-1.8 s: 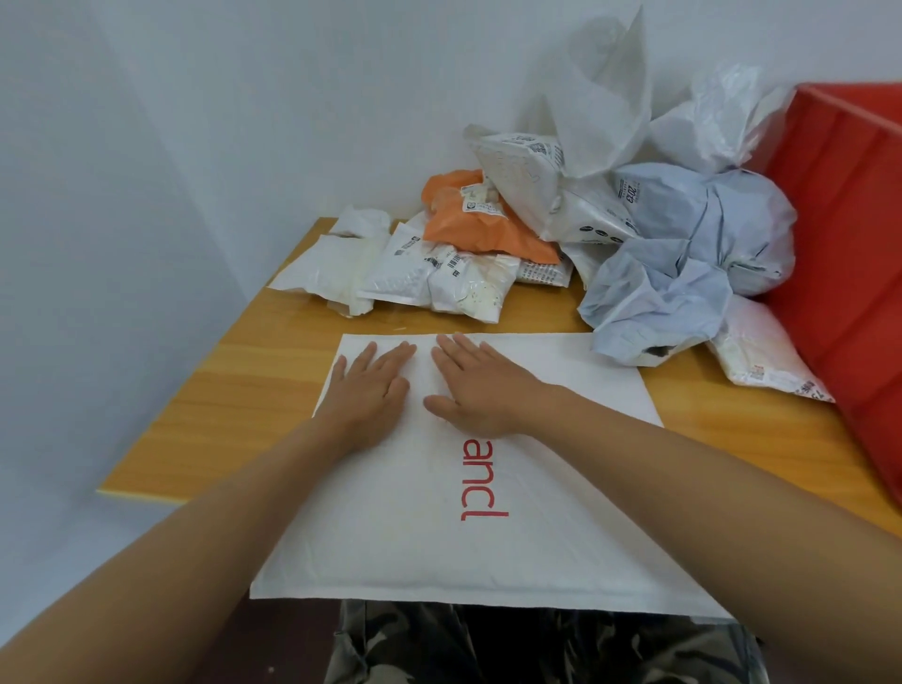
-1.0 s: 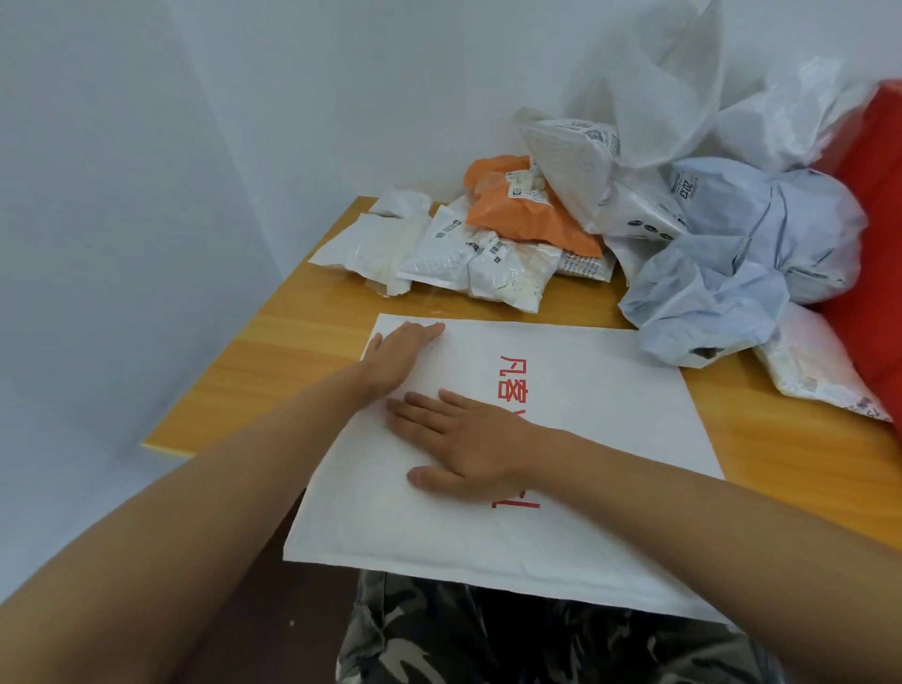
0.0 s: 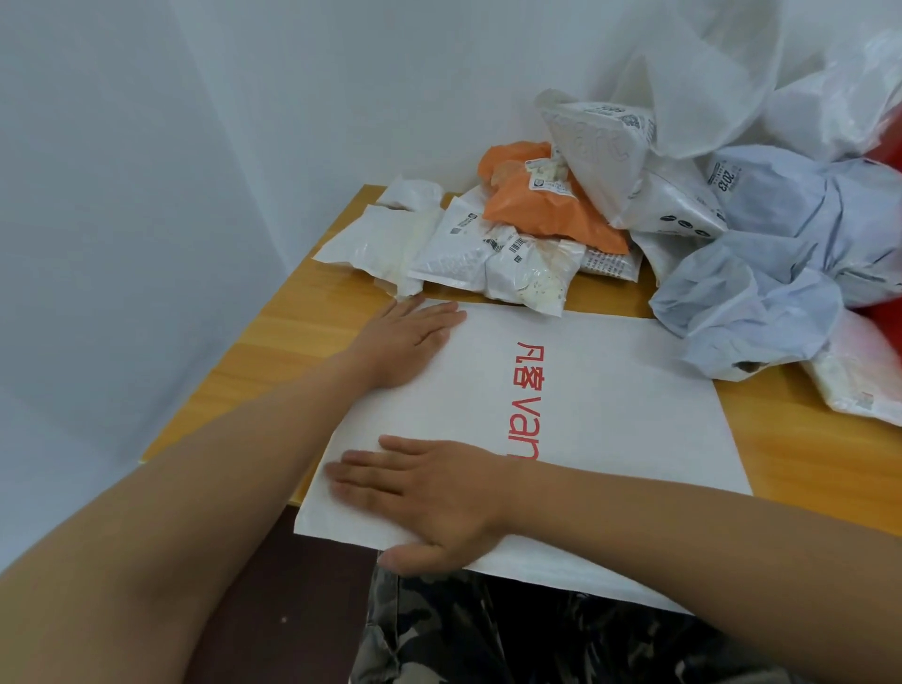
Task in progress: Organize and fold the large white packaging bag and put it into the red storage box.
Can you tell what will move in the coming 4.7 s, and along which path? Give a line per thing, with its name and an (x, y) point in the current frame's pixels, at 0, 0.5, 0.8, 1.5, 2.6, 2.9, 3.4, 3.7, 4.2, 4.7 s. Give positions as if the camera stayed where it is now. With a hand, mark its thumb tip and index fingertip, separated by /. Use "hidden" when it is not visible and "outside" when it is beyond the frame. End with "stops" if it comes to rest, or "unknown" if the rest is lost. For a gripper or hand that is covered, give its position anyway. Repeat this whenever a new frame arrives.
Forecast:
left hand: (443, 325)/(463, 309) (439, 323)/(457, 306) (439, 322)/(457, 308) (439, 325)/(457, 307) (439, 325)/(456, 305) (439, 324)/(456, 304) (440, 324)/(456, 306) (447, 330)/(452, 308) (514, 370)/(491, 328) (534, 385)/(496, 330)
right hand: (379, 547)/(336, 471) (494, 349)/(488, 314) (489, 402)/(465, 352) (513, 383)/(501, 353) (587, 377)/(575, 328) (617, 379)/(610, 325) (649, 640)/(593, 517) (647, 456)/(641, 480) (577, 388)/(583, 337) (579, 401)/(593, 342)

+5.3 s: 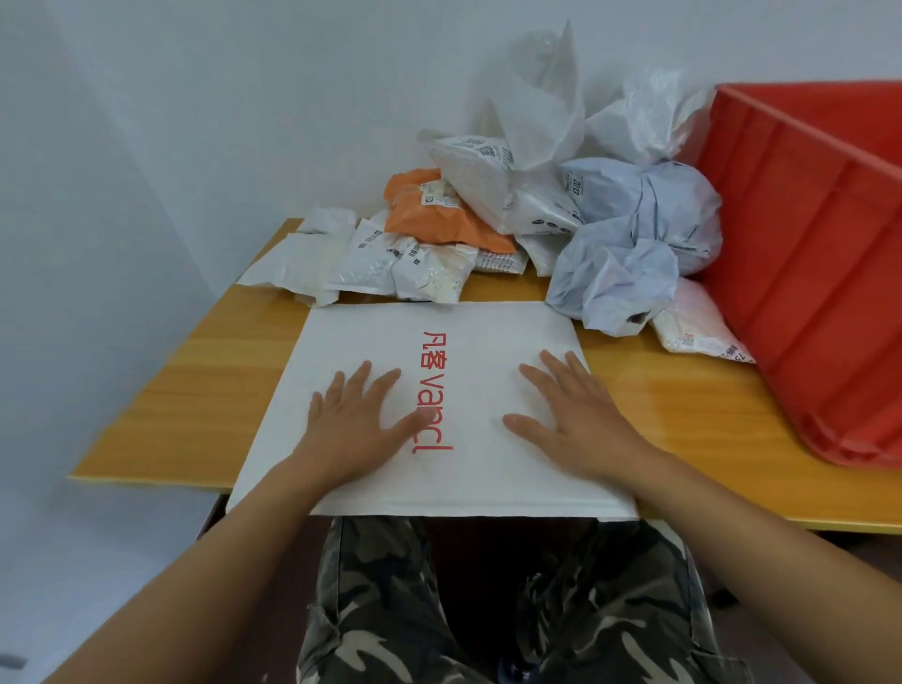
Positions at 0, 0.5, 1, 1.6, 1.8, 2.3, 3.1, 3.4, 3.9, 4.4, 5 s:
large white Vancl packaging bag: (437, 402) (411, 427) (395, 297) (533, 129) (530, 109) outside outside outside outside (889, 262) (873, 263)
left hand: (428, 409)/(394, 363) (263, 381)/(256, 392) (200, 254)/(215, 257) (368, 93)/(377, 92) (382, 81)/(389, 77) outside outside outside outside (858, 12)/(832, 36) (820, 85)/(804, 105)
right hand: (507, 416)/(521, 364) (564, 391)/(581, 354) (588, 242)/(578, 221) (688, 61)/(691, 57) (680, 65)/(683, 62) outside outside outside outside outside outside

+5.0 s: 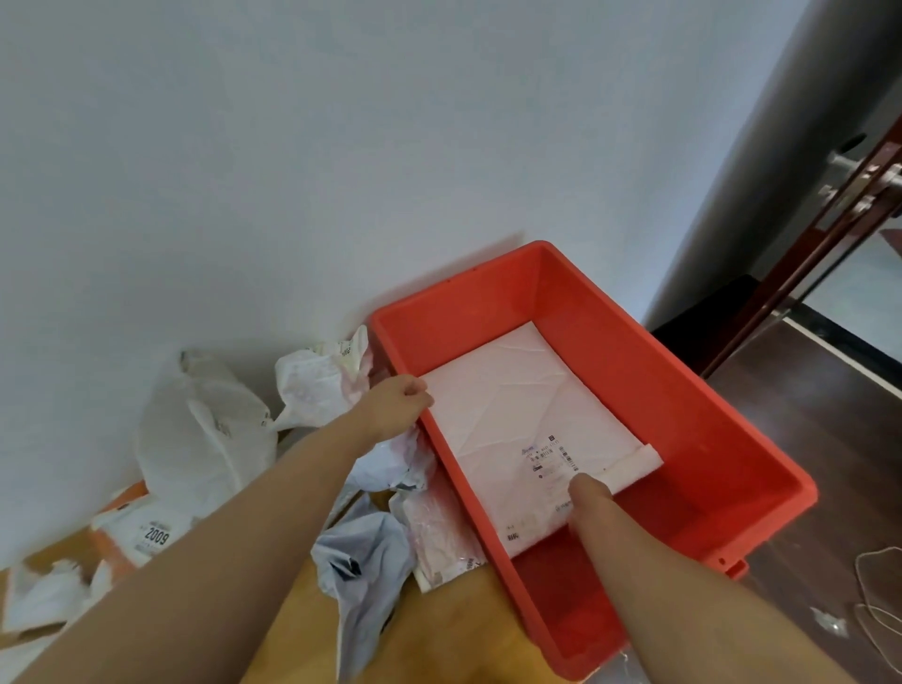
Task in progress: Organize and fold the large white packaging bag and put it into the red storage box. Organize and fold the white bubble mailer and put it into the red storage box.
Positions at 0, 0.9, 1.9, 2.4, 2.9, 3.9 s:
white bubble mailer: (204, 434) (204, 434) (121, 548) outside outside outside
left hand: (428, 395)/(428, 390) (287, 519)/(301, 517) outside outside outside outside
right hand: (570, 490)/(566, 484) (319, 445)/(314, 441) (202, 533)/(197, 528) outside outside (95, 639)/(106, 639)

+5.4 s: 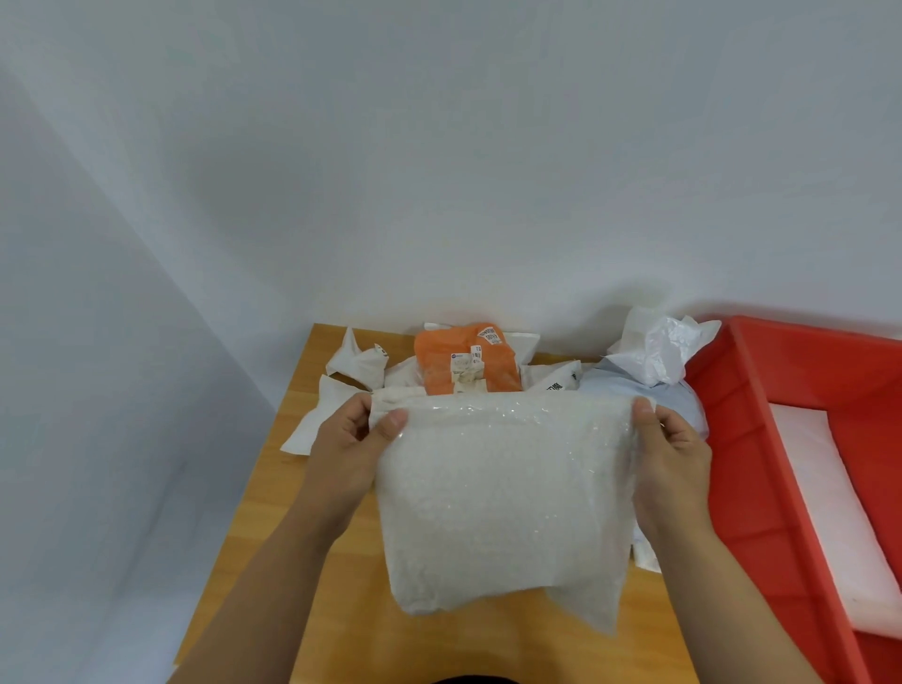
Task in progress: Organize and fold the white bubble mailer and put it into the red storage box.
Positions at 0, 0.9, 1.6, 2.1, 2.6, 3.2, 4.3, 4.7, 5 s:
white bubble mailer: (505, 501) (481, 419) (469, 446) (466, 506) (441, 491) (363, 613) (400, 601) stops
left hand: (402, 411)/(407, 405) (344, 384)/(358, 346) (383, 398)/(384, 391) (353, 389)/(371, 398) (323, 401)/(338, 404) (284, 545)/(253, 531) (382, 659)/(385, 555) (386, 650)/(386, 558) (387, 647)/(385, 559)
right hand: (641, 399)/(622, 420) (608, 418)/(598, 416) (615, 390)/(593, 433) (600, 390)/(591, 418) (546, 424)/(558, 403) (417, 569)/(426, 525) (416, 665)/(425, 549) (414, 656)/(423, 545) (414, 653)/(425, 550)

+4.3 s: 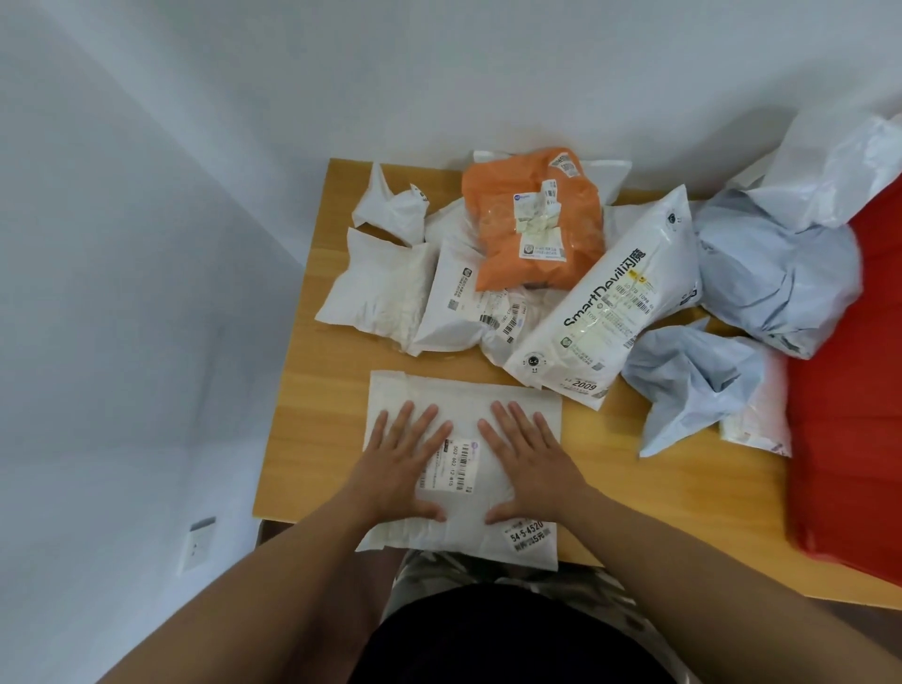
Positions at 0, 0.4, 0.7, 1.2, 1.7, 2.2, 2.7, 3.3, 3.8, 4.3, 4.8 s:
white bubble mailer: (462, 468) (463, 465) (463, 464) (465, 466) (469, 459) (454, 449) (445, 440) stops
left hand: (449, 520)/(442, 425) (451, 511)/(442, 426) (452, 508)/(442, 426) (453, 513)/(443, 422) (433, 505)/(420, 418) (399, 502)/(394, 428) (414, 499)/(385, 432) (424, 490)/(377, 423) (433, 491)/(414, 428) (426, 493)/(411, 436) (414, 497)/(413, 445)
right hand: (482, 525)/(485, 419) (480, 516)/(483, 415) (479, 514)/(483, 419) (483, 510)/(480, 413) (486, 501)/(500, 407) (430, 518)/(474, 451) (437, 506)/(480, 432) (444, 500)/(489, 431) (433, 502)/(466, 437) (441, 500)/(467, 439) (468, 502)/(486, 443)

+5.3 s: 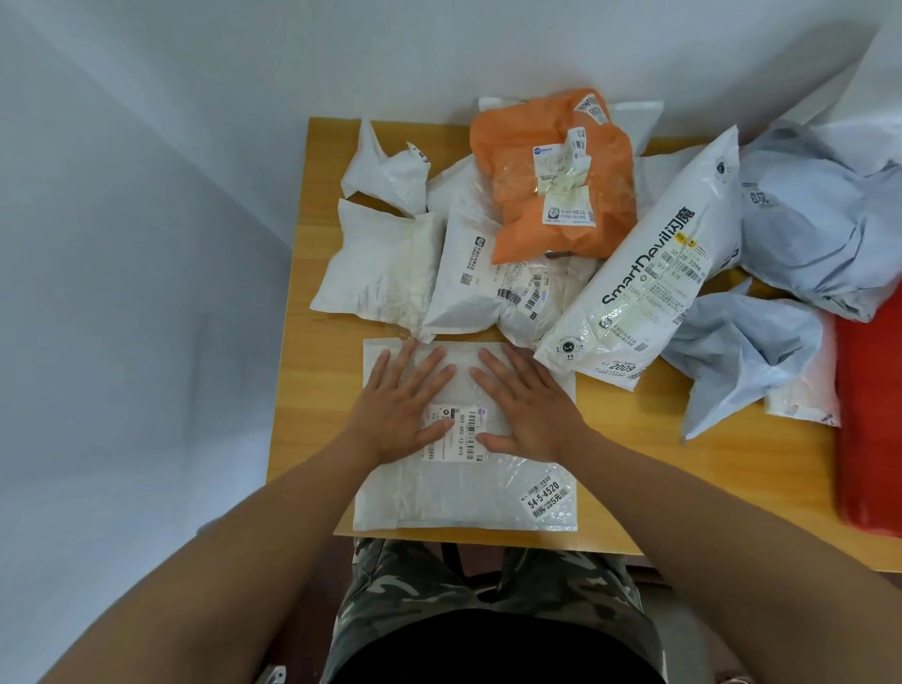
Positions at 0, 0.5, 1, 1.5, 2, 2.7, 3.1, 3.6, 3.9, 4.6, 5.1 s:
white bubble mailer: (467, 434) (467, 441) (479, 466) (467, 443) (467, 444) (390, 426) (376, 411) (434, 447) stops
left hand: (448, 419)/(445, 366) (445, 423)/(440, 372) (452, 506)/(440, 423) (435, 506)/(424, 430) (436, 501)/(422, 428) (281, 422)/(292, 417) (247, 425)/(263, 405) (334, 457)/(332, 425) (372, 418)/(370, 378) (396, 408)/(383, 368) (400, 409)/(387, 368)
right hand: (479, 435)/(477, 368) (481, 432)/(481, 371) (487, 489)/(503, 414) (487, 506)/(504, 428) (487, 504)/(506, 427) (506, 423)/(498, 424) (524, 407)/(500, 405) (525, 466)/(532, 446) (457, 442)/(465, 407) (406, 407)/(403, 364) (435, 401)/(439, 355)

